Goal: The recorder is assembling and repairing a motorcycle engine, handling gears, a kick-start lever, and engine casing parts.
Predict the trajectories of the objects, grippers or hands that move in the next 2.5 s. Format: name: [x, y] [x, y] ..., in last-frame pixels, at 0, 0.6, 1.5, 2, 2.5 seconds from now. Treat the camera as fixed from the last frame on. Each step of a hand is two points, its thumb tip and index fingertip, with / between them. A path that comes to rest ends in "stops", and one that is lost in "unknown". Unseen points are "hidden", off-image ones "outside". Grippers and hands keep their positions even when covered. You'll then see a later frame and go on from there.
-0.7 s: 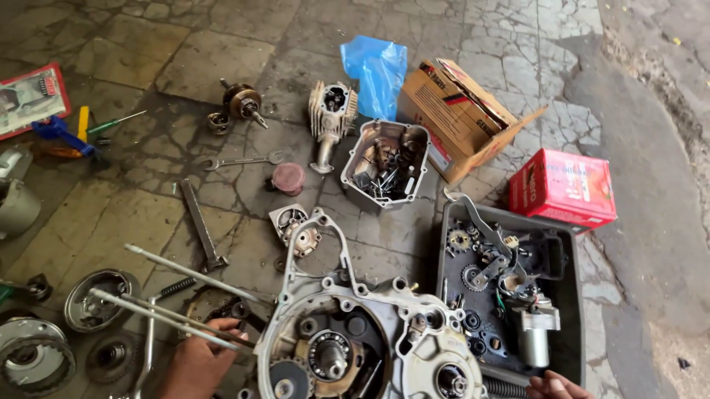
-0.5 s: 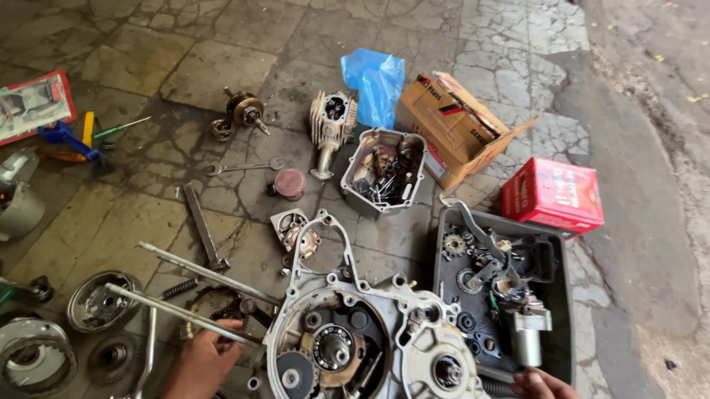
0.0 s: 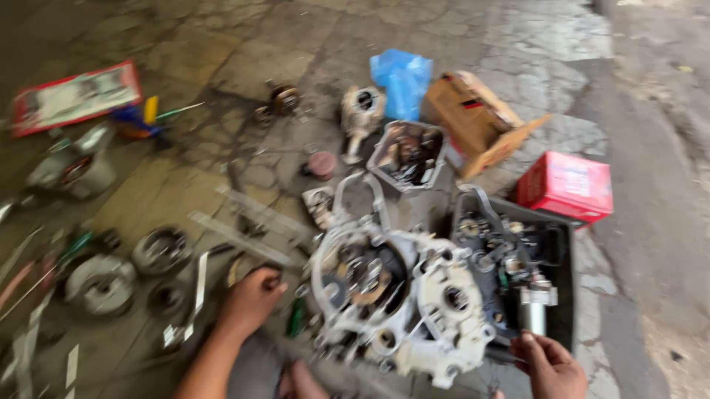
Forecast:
left hand: [284, 287]/[275, 277] [306, 389]/[300, 356] outside/[319, 395] [242, 368]/[276, 340] [274, 392]/[294, 362]

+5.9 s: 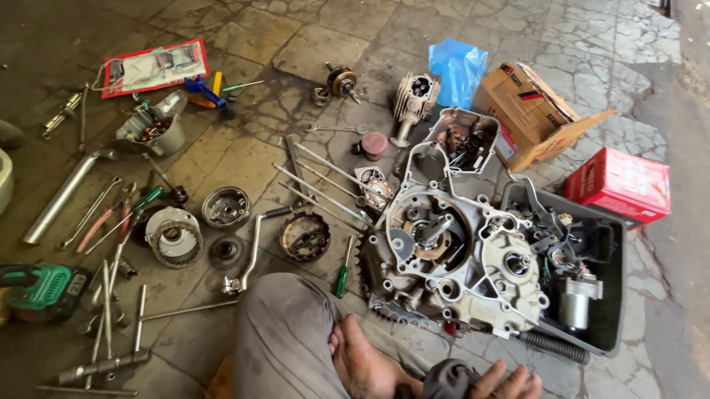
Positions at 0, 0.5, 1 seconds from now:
grey cloth rag: [449, 381] [449, 381] outside

